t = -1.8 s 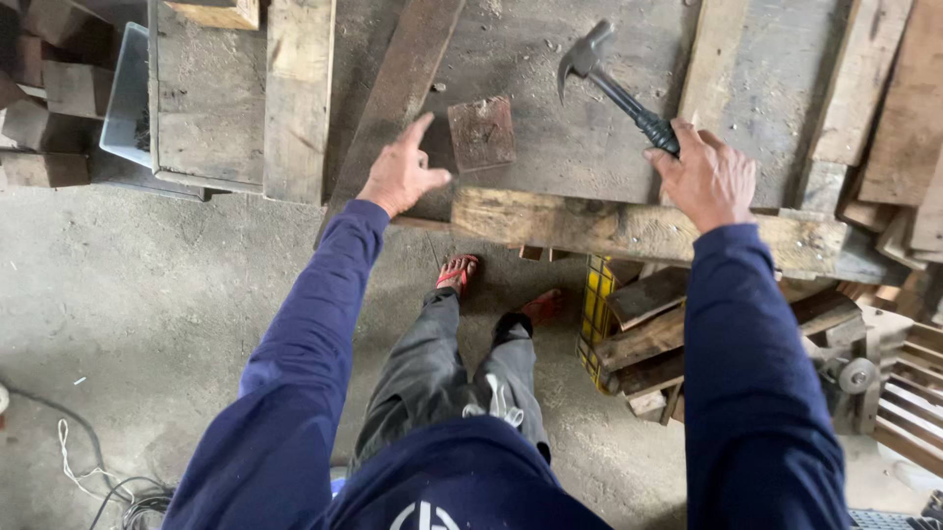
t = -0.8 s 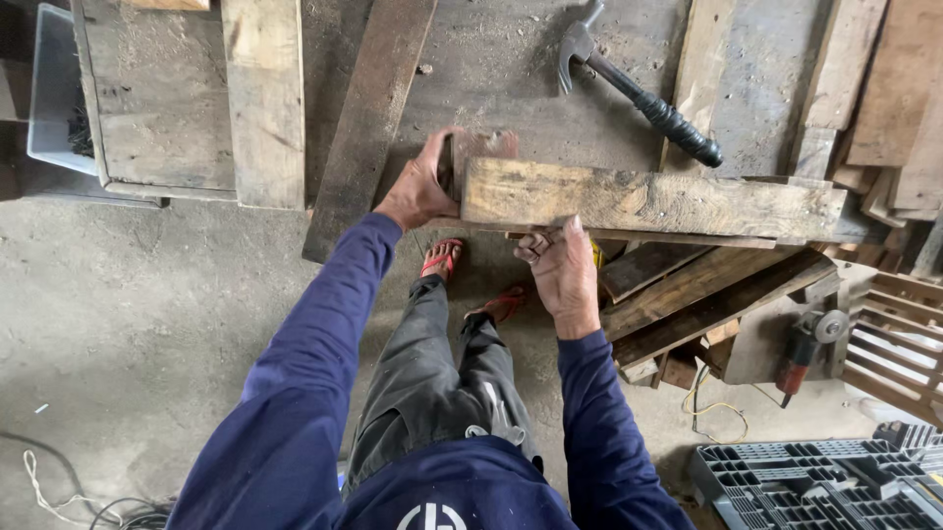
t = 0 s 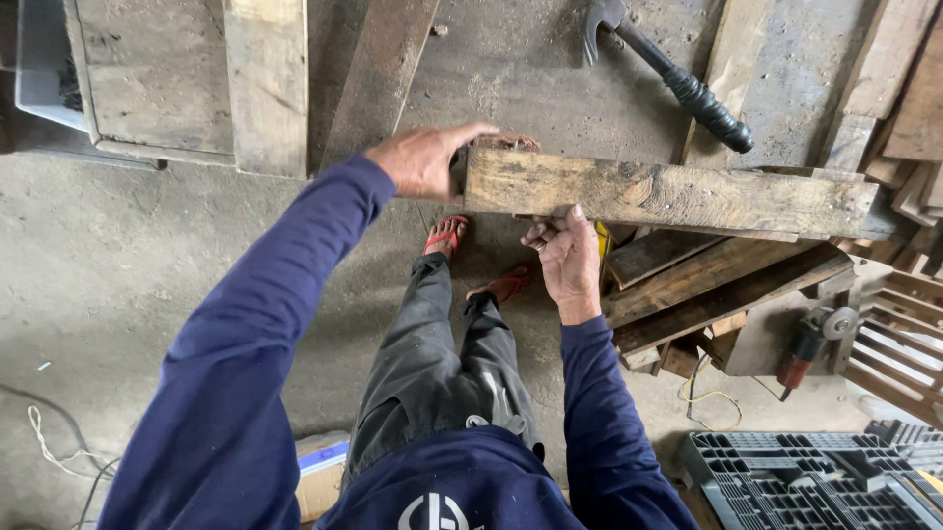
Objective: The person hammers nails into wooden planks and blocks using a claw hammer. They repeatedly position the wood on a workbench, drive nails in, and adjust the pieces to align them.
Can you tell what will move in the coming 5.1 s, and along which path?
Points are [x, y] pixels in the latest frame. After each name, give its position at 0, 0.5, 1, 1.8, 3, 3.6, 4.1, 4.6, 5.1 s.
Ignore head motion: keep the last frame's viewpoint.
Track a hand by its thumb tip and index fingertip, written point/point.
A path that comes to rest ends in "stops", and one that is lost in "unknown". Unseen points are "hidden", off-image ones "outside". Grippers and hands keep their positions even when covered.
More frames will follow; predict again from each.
reddish-brown wooden block: [502, 147] [500, 146] [491, 137] [489, 126] [499, 140] [489, 145] stops
left hand: [456, 206]/[492, 131] [481, 214]/[472, 127] [452, 193]/[506, 112] [458, 173]/[462, 99] [475, 210]/[476, 113] [452, 168]/[440, 149] [479, 175]/[461, 176] [476, 176]/[463, 179] [474, 181]/[461, 171]
right hand: [579, 210]/[556, 215] [574, 205]/[551, 215] [580, 205]/[559, 215] [580, 199]/[561, 212] [577, 197]/[562, 210] [505, 230]/[542, 215] [492, 194]/[500, 145] [488, 207]/[526, 136] [485, 206]/[511, 134]

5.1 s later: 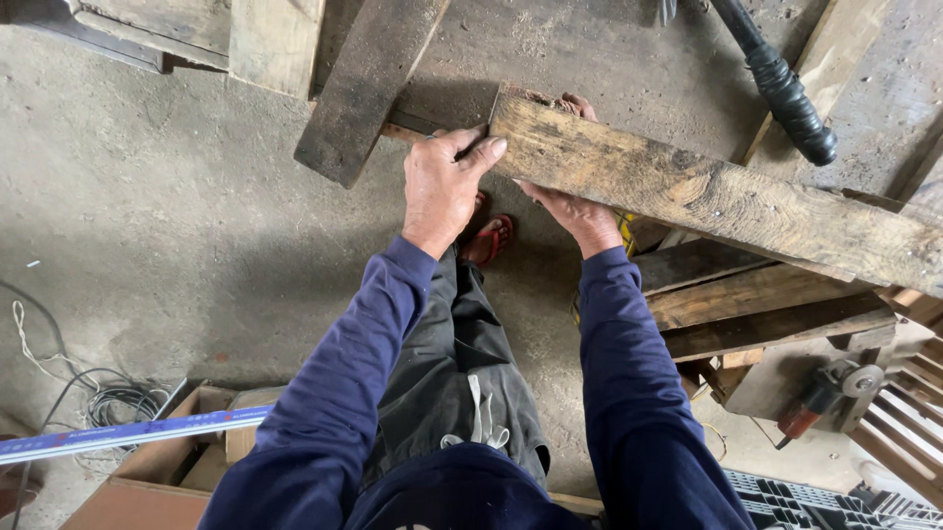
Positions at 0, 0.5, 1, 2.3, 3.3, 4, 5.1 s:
claw hammer with black grip: [753, 47] [753, 47] [753, 47] [738, 13] [542, 229] [740, 505] [551, 223]
weathered yellowish plank: [715, 197] [711, 195] [709, 192] [713, 194] [739, 189] [739, 183] [766, 184]
reddish-brown wooden block: [528, 99] [528, 99] [526, 95] [529, 81] [533, 81] [557, 90] [574, 73]
left hand: [503, 141]/[491, 128] [499, 150]/[488, 132] [498, 144]/[483, 123] [493, 124]/[479, 119] [507, 128]/[468, 80] [502, 12]/[492, 38] [516, 0]/[479, 9]
right hand: [510, 181]/[558, 100] [510, 189]/[573, 100] [513, 188]/[574, 101] [746, 84]/[795, 35] [514, 273]/[512, 284] [573, 449]/[556, 379] [516, 269]/[513, 286]

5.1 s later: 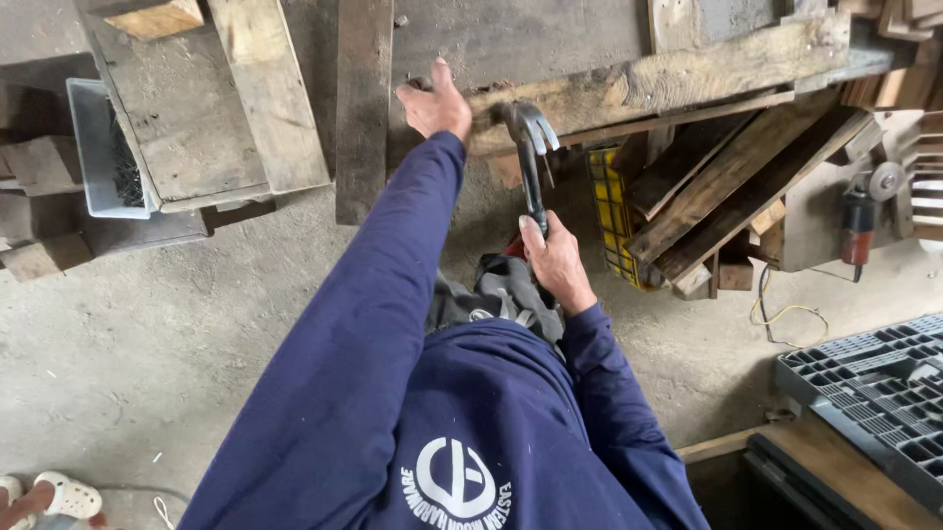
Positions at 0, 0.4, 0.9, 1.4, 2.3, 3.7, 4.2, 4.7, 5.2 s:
claw hammer with black grip: [532, 180] [549, 181] [585, 192] [556, 54] [564, 55] [550, 190] [553, 202] [549, 199] [561, 200]
weathered yellowish plank: [656, 84] [665, 87] [672, 73] [652, 76] [648, 73] [661, 77] stops
handful of dark nails: hidden hidden hidden hidden hidden [441, 171] [482, 186] [489, 107] [496, 119]
left hand: [438, 64]/[417, 82] [485, 172]/[457, 84] [480, 158]/[461, 80] [486, 161]/[460, 85] [480, 158]/[462, 107] [429, 157]/[441, 147] [474, 150]/[482, 154] [516, 106]/[512, 100] [513, 121]/[509, 110]
right hand: [525, 221]/[530, 238] [546, 224]/[543, 238] [577, 230]/[575, 245] [556, 93]/[562, 108] [568, 70]/[572, 96] [532, 236]/[540, 238] [537, 249]/[536, 240] [534, 248]/[533, 241] [543, 243]/[543, 245]

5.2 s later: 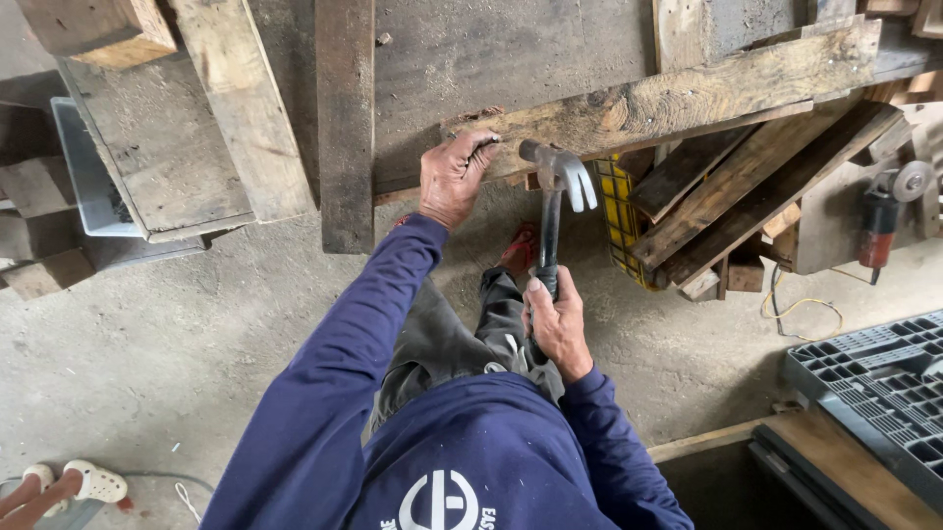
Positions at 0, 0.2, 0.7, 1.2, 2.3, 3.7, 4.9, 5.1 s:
claw hammer with black grip: [551, 233] [546, 234] [532, 229] [534, 238] [762, 264] [538, 233] [541, 216] [545, 212]
handful of dark nails: [480, 149] hidden hidden hidden hidden hidden [434, 191] [439, 172]
left hand: [499, 151]/[494, 139] [500, 155]/[496, 143] [497, 156]/[500, 144] [475, 127]/[474, 125] [424, 104]/[407, 103] [420, 114]/[406, 107] [403, 157]/[422, 165] [423, 141]/[434, 145]
right hand: [532, 279]/[532, 279] [529, 277]/[532, 282] [529, 282]/[535, 278] [523, 281]/[523, 287] [645, 368]/[625, 292] [526, 275]/[524, 287] [543, 261]/[546, 269] [541, 263]/[542, 271]

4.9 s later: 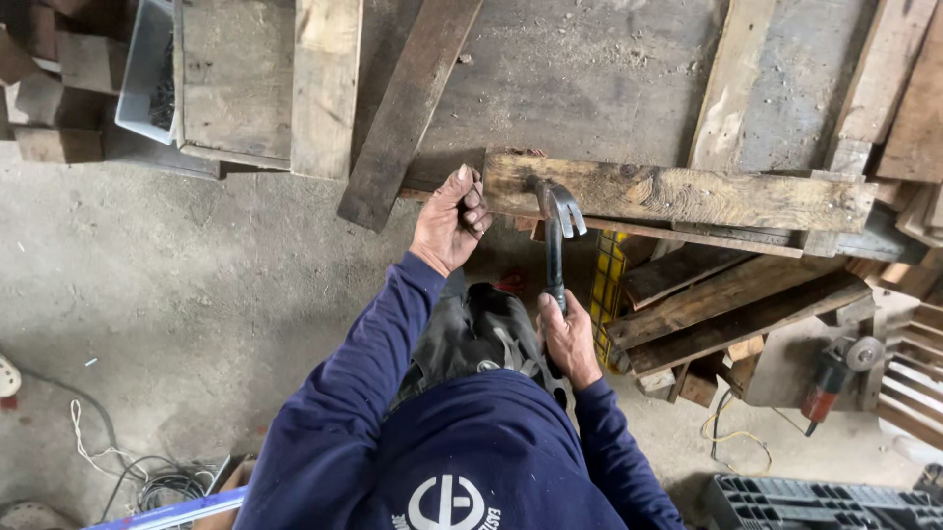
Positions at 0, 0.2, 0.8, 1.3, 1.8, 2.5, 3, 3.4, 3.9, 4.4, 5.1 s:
claw hammer with black grip: [554, 256] [558, 248] [547, 246] [562, 252] [677, 299] [522, 253] [509, 243] [613, 277] [523, 218] [668, 134] [617, 140]
weathered yellowish plank: [675, 193] [675, 193] [675, 193] [675, 193] [654, 197] [659, 195] [658, 193] [651, 199] [657, 215] [657, 215] [624, 214]
handful of dark nails: [474, 203] [484, 188] [487, 162] hidden hidden hidden hidden hidden hidden hidden hidden
left hand: [459, 165]/[472, 178] [481, 158]/[488, 165] [501, 162]/[500, 163] [509, 165]/[508, 155] [462, 137]/[442, 128] [456, 139]/[436, 129] [454, 141]/[433, 136] [456, 149]/[440, 136] [434, 154]/[450, 154] [465, 208]/[478, 211] [551, 216]/[540, 251]
right hand: [543, 295]/[542, 304] [540, 296]/[538, 304] [541, 297]/[543, 309] [551, 301]/[549, 301] [609, 332]/[599, 308] [542, 280]/[551, 269] [546, 262]/[551, 249] [585, 308]/[580, 278] [529, 273]/[538, 277] [630, 176]/[649, 145] [685, 196]/[697, 203]

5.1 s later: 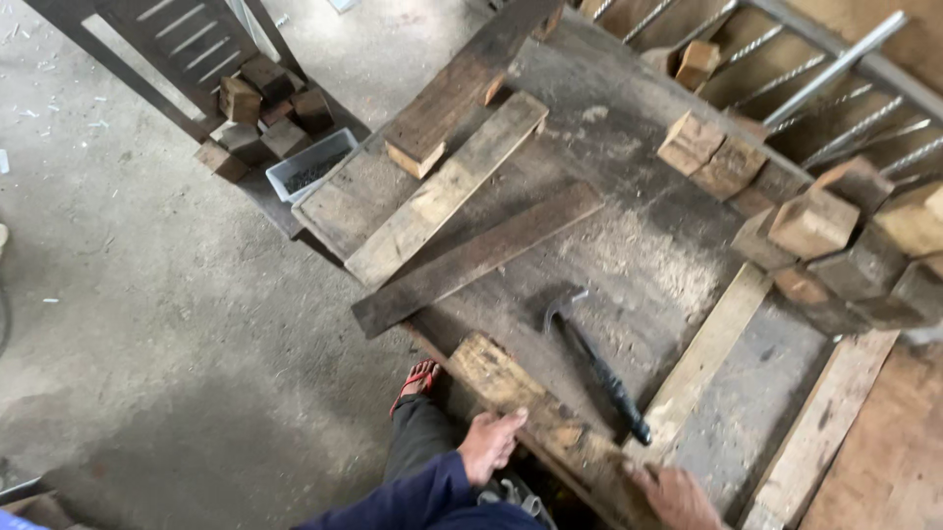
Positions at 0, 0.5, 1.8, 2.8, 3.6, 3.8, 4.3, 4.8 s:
weathered yellowish plank: [578, 445] [532, 266] [504, 151] [502, 136] [497, 141] [499, 139] [507, 150] [510, 146]
left hand: [523, 409]/[501, 431] [489, 216]/[504, 216] [371, 209]/[375, 208] [437, 134]/[414, 157] [431, 128]/[409, 151] [432, 122]/[411, 153] [434, 123]/[416, 148] [444, 139]/[419, 171]
right hand: [631, 465]/[640, 481] [556, 329]/[548, 330] [505, 163]/[505, 192] [489, 158]/[483, 176] [491, 151]/[493, 174] [487, 154]/[496, 182] [499, 171]/[494, 186] [500, 164]/[500, 183]

